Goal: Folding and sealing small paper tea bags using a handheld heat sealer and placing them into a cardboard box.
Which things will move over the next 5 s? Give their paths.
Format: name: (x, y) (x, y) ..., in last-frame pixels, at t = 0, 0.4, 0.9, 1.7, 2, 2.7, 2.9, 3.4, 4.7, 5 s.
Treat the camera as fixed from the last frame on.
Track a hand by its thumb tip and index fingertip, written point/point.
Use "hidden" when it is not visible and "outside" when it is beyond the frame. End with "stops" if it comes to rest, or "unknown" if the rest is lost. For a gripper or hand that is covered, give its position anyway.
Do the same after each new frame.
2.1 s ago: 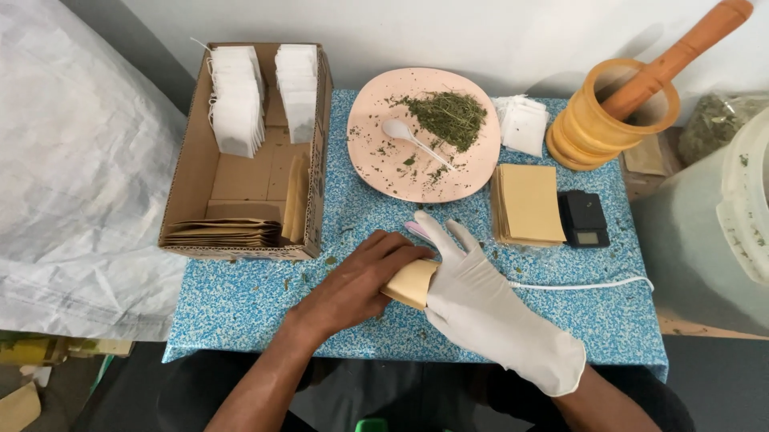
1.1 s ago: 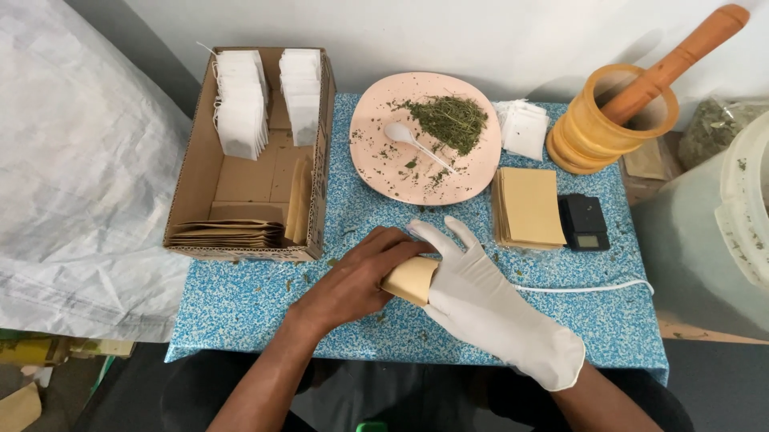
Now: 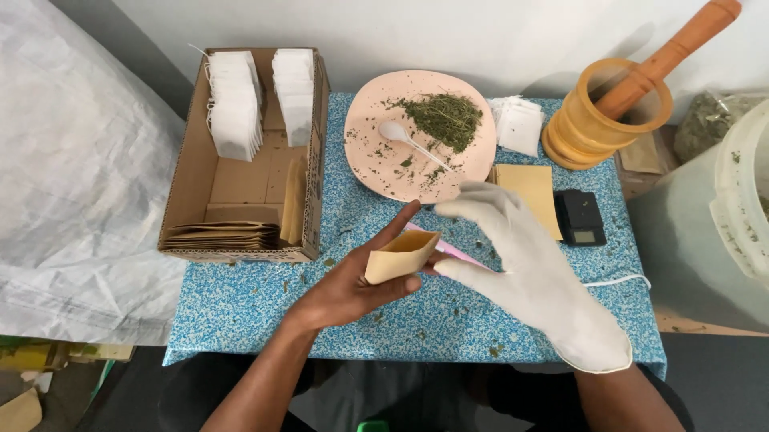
brown paper pouch: (400, 260) (394, 253) (408, 234) (408, 240) (407, 247) (394, 240) (395, 243) (405, 253) (410, 282) (412, 288)
left hand: (416, 284)/(414, 202) (412, 288)/(414, 202) (409, 258)/(414, 245) (410, 250)/(413, 241) (408, 250)/(414, 240) (395, 229)/(394, 230) (392, 228)/(396, 229) (400, 242)/(399, 249) (391, 245)/(389, 259) (390, 250)/(391, 257)
right hand: (437, 269)/(434, 213) (411, 276)/(419, 269) (408, 259)/(420, 260) (403, 258)/(404, 259) (406, 253)/(405, 257) (390, 267)/(410, 291) (395, 271)/(419, 301) (399, 255)/(412, 286) (418, 256)/(414, 253) (408, 251)/(403, 254)

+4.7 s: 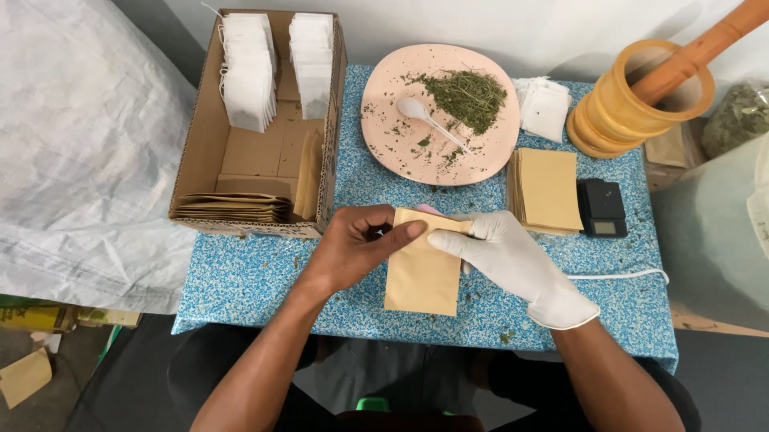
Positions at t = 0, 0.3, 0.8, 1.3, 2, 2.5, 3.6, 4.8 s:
brown paper pouch: (425, 264) (428, 270) (426, 272) (430, 240) (419, 219) (417, 216) (426, 228) (431, 235)
pink handheld heat sealer: (430, 211) (430, 211) (430, 211) (430, 211) (430, 211) (458, 243) (464, 207) (461, 210)
left hand: (408, 225)/(405, 239) (407, 230)/(407, 238) (410, 224)/(420, 219) (431, 241)/(429, 234) (399, 213)/(402, 224) (399, 211)/(399, 223) (417, 223)/(383, 243) (424, 229)/(413, 243)
right hand: (435, 238)/(431, 234) (427, 232)/(421, 235) (439, 225)/(434, 246) (446, 204)/(443, 228) (450, 260)/(475, 226) (446, 256)/(463, 231) (461, 229)/(461, 184) (456, 225)/(454, 199)

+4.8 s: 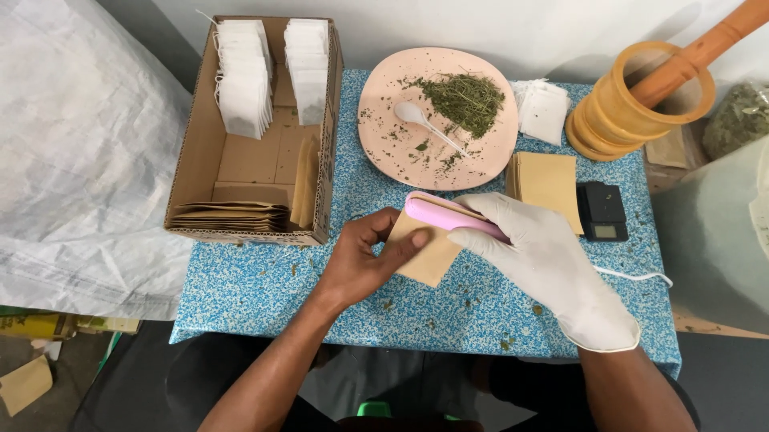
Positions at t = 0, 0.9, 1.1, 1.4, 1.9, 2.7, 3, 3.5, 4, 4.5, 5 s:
brown paper pouch: (430, 244) (421, 258) (421, 264) (422, 272) (424, 275) (423, 268) (424, 262) (427, 258) (425, 258) stops
pink handheld heat sealer: (459, 220) (442, 239) (440, 245) (440, 252) (444, 251) (443, 248) (446, 243) (448, 238) (461, 230) (453, 230) (459, 231)
left hand: (423, 238)/(411, 251) (419, 246)/(425, 217) (422, 254)/(434, 227) (424, 263)/(445, 241) (426, 267)/(453, 254) (419, 256)/(438, 243) (411, 249)/(428, 239) (403, 244)/(416, 233) (415, 247)/(423, 238) (411, 235)/(419, 256) (412, 234)/(423, 252)
right hand: (455, 234)/(453, 206) (435, 251)/(441, 235) (435, 255)/(441, 243) (434, 261)/(435, 244) (432, 260)/(434, 244) (438, 254)/(437, 236) (441, 251)/(437, 230) (449, 243)/(441, 224) (462, 242)/(455, 217) (447, 244)/(441, 219) (448, 247)/(442, 215)

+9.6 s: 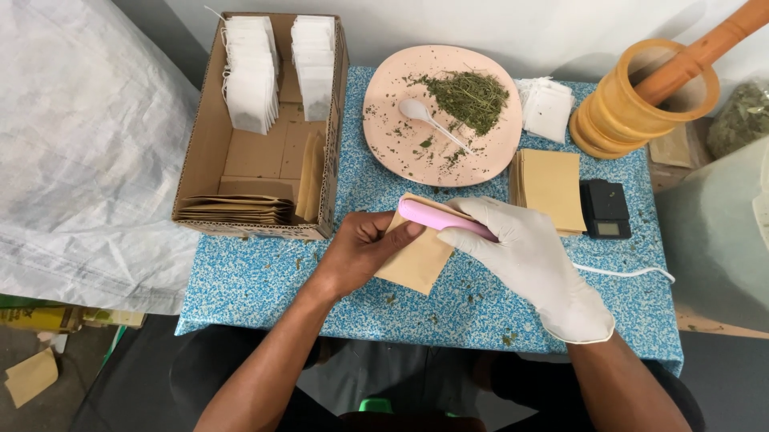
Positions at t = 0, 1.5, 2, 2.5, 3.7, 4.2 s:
brown paper pouch: (419, 247) (391, 201) (397, 204) (398, 202) (436, 220) (433, 241)
pink handheld heat sealer: (451, 220) (449, 243) (450, 245) (451, 253) stops
left hand: (417, 226)/(426, 241) (374, 184)/(393, 191) (380, 188)/(400, 194) (381, 186)/(404, 198) (398, 203)/(406, 182) (414, 227)/(425, 214)
right hand: (444, 231)/(442, 210) (440, 258)/(456, 226) (440, 261)/(456, 226) (434, 253)/(455, 212) (481, 204)/(464, 199) (469, 212)/(452, 214)

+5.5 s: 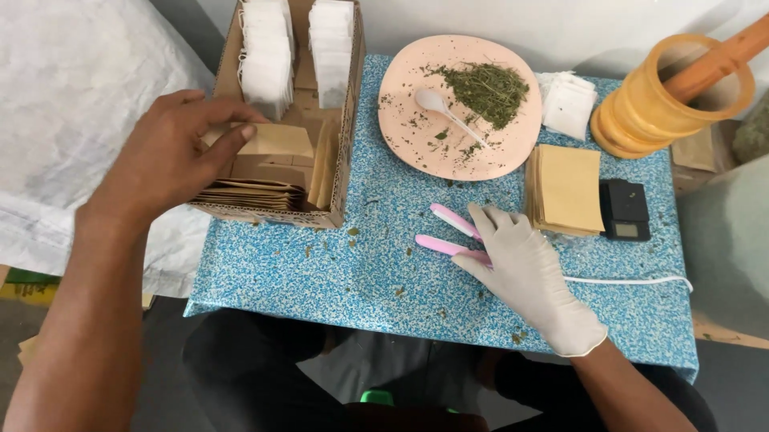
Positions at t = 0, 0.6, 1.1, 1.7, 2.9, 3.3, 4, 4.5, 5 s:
brown paper pouch: (274, 146) (262, 171) (265, 178) hidden hidden hidden hidden hidden hidden
white tea bag: (262, 89) (262, 89) (262, 89) (262, 89) (265, 83) (260, 85) (374, 123) (457, 184) (468, 196)
left hand: (247, 133)/(260, 123) (240, 171)/(251, 158) (237, 171)/(254, 174) (270, 161)/(269, 186) (254, 113)/(252, 114) (256, 113)/(246, 114) (365, 173)/(355, 174) (446, 223)/(435, 220) (446, 239)/(456, 198)
right hand: (453, 255)/(471, 205) (450, 259)/(470, 205) (450, 259)/(471, 207) (452, 258)/(470, 209) (448, 258)/(471, 206) (448, 260)/(471, 205) (461, 213)/(458, 188) (470, 189)/(460, 194) (478, 189)/(470, 197)

